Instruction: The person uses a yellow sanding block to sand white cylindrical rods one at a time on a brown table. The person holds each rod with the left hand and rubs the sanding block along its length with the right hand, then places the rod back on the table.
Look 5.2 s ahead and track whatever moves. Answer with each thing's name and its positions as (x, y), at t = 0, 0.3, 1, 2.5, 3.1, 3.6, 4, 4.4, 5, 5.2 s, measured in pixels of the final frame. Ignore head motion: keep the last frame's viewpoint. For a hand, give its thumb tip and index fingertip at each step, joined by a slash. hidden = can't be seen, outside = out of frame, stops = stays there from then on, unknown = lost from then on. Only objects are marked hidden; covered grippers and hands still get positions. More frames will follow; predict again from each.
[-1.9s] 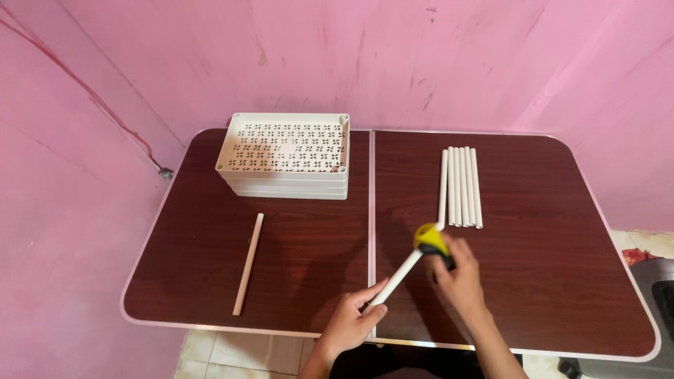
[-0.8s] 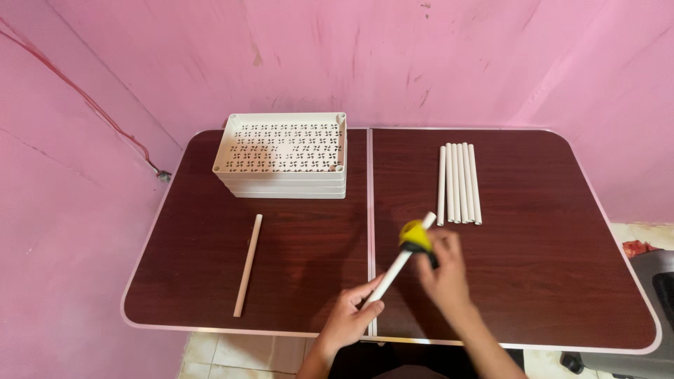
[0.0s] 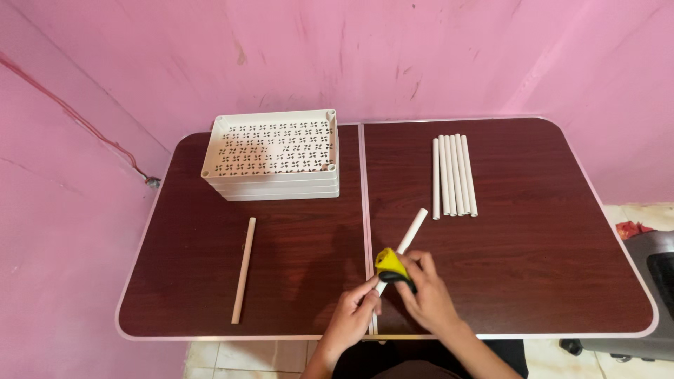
yellow and black rolled cloth (sanding block): (393, 267) (419, 229) (390, 262) (405, 235) (395, 253) (428, 247) (419, 263) (425, 254) (441, 229) (430, 240)
white cylindrical rod: (400, 251) (401, 260) (395, 255) (392, 263) (390, 267) (410, 275) (411, 274) (413, 273) (419, 266) (420, 265)
left hand: (379, 289)/(384, 269) (385, 300)/(388, 267) (380, 297)/(380, 270) (376, 304)/(378, 271) (376, 306)/(377, 275) (391, 317)/(394, 285) (394, 313)/(396, 282) (397, 309)/(400, 279) (412, 303)/(410, 275) (417, 298)/(416, 273)
right hand: (397, 277)/(394, 257) (423, 248)/(424, 219) (397, 275)/(394, 245) (410, 256)/(408, 225) (401, 270)/(397, 239) (428, 263)/(430, 234) (423, 278)/(419, 247) (431, 269)/(428, 238) (445, 244)/(446, 216) (435, 258)/(433, 231)

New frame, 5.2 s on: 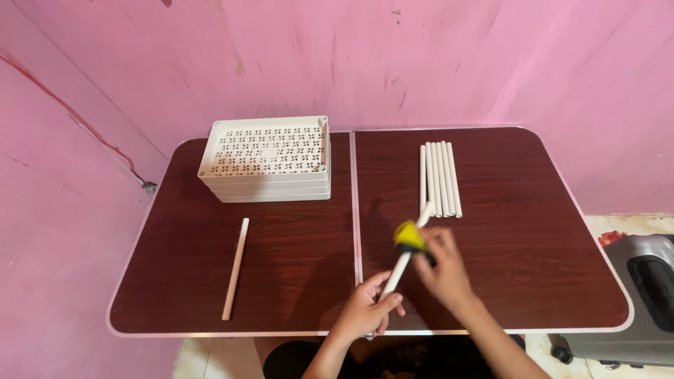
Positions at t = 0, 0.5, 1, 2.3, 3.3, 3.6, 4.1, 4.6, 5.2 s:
yellow and black rolled cloth (sanding block): (412, 239) (412, 248) (415, 261) (392, 256) (390, 271) (436, 230) (479, 262) (422, 305) (465, 295)
white cylindrical rod: (402, 263) (406, 267) (403, 289) (383, 275) (384, 267) (395, 273) (394, 278) (380, 239) (399, 307)
left hand: (399, 295)/(399, 272) (404, 298)/(409, 284) (397, 324)/(407, 311) (377, 307)/(381, 313) (369, 297)/(370, 315) (375, 301)/(371, 322) (373, 295)/(378, 308) (403, 275)/(406, 272) (361, 319)/(368, 312)
right hand: (416, 257)/(414, 230) (416, 265)/(413, 236) (421, 280)/(418, 250) (405, 266)/(396, 242) (395, 276)/(391, 255) (433, 235)/(436, 216) (475, 257)/(469, 252) (422, 311)/(411, 287) (461, 300)/(453, 289)

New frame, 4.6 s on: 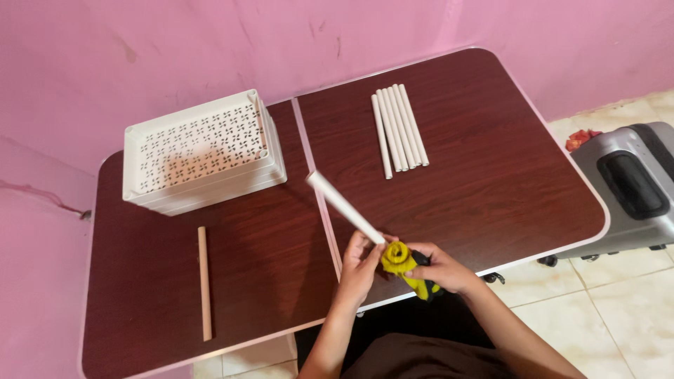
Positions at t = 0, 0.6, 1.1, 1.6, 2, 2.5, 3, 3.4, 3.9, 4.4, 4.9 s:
yellow and black rolled cloth (sanding block): (408, 266) (447, 245) (382, 220) (339, 195) (330, 220) (332, 205) (339, 186) (347, 184) (338, 203) (338, 211) (335, 211)
white cylindrical rod: (350, 214) (384, 277) (338, 218) (333, 222) (335, 215) (334, 215) (336, 215) (337, 219) (337, 220) (336, 226) (332, 224)
left hand: (381, 245)/(383, 240) (350, 299)/(356, 289) (325, 252)/(324, 238) (328, 246)/(324, 232) (327, 242)/(323, 226) (327, 241)/(325, 225) (329, 242)/(325, 228) (329, 244)/(326, 229) (328, 240)/(328, 232) (325, 251)/(319, 244) (312, 240)/(310, 238)
right hand: (408, 273)/(393, 252) (443, 251)/(435, 242) (384, 233)/(380, 209) (352, 203)/(337, 183) (341, 231)/(329, 212) (336, 217)/(334, 195) (347, 194)/(340, 175) (356, 193)/(348, 174) (348, 212)/(339, 195) (349, 219)/(339, 202) (346, 218)/(337, 201)

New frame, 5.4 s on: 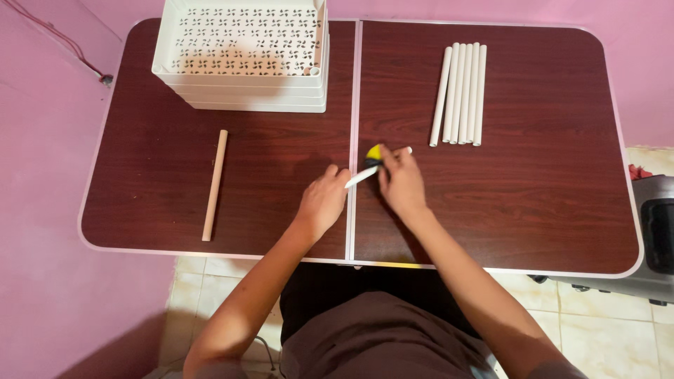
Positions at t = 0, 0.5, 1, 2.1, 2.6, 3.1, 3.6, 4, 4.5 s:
yellow and black rolled cloth (sanding block): (375, 157) (376, 159) (382, 157) (389, 159) (393, 162) (379, 174) (393, 163) (384, 172) (374, 180)
white cylindrical rod: (365, 174) (366, 175) (365, 179) (369, 189) (370, 191) (366, 189) (371, 188) (367, 192) (366, 194)
left hand: (347, 187)/(344, 185) (355, 186)/(347, 185) (352, 186)/(350, 185) (364, 196)/(364, 209) (362, 202)/(355, 204) (345, 204)/(344, 201) stops
right hand: (383, 169)/(382, 147) (382, 173)/(382, 150) (387, 173)/(386, 149) (394, 173)/(390, 151) (399, 176)/(397, 153) (389, 183)/(386, 160) (396, 175)/(395, 154) (388, 187)/(384, 165) (383, 192)/(377, 170)

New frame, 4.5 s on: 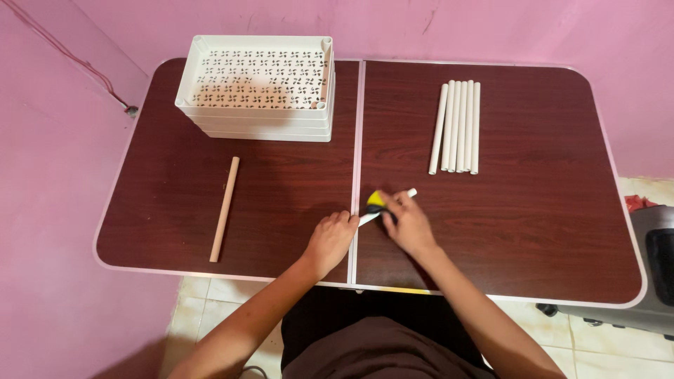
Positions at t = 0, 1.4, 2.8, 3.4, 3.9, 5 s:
yellow and black rolled cloth (sanding block): (377, 203) (458, 215) (476, 230) (476, 226) (473, 227) (367, 221)
white cylindrical rod: (370, 217) (394, 231) (420, 133) (435, 131) stops
white cylindrical rod: (224, 208) (224, 208) (224, 208) (224, 208) (224, 208) (248, 202)
left hand: (349, 227)/(350, 223) (364, 249)/(363, 240) (417, 148)/(408, 149) (433, 147)/(426, 143) (408, 170)/(405, 167) (238, 218)/(229, 212)
right hand: (386, 215)/(380, 194) (461, 211)/(454, 195) (476, 231)/(481, 218) (476, 231)/(479, 218) (473, 231)/(475, 219) (366, 224)/(364, 212)

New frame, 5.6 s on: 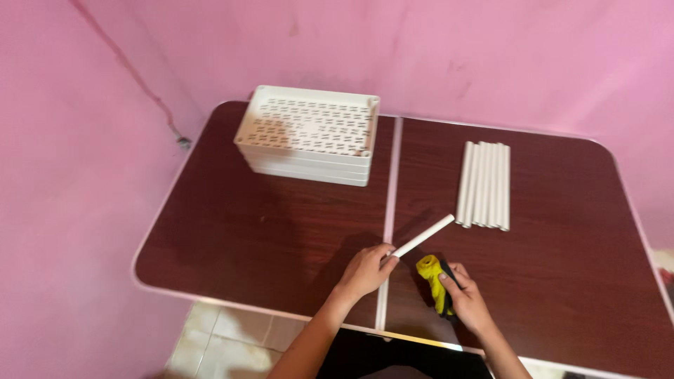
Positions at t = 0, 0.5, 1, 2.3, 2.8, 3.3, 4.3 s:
yellow and black rolled cloth (sanding block): (436, 282) (440, 284) (430, 317) (404, 258) (408, 257) (405, 257) (411, 260)
white cylindrical rod: (412, 244) (432, 231) (443, 256) (417, 253) (418, 252) (418, 252) (419, 260)
left hand: (396, 259)/(394, 252) (450, 283)/(441, 268) (438, 316)/(438, 286) (398, 274)/(398, 267) (397, 273)/(400, 268) (398, 273)/(400, 266) (400, 281)/(405, 270)
right hand: (442, 273)/(433, 273) (449, 274)/(446, 271) (431, 297)/(417, 291) (409, 274)/(407, 251) (411, 271)/(411, 250) (412, 270)/(412, 248) (418, 274)/(420, 251)

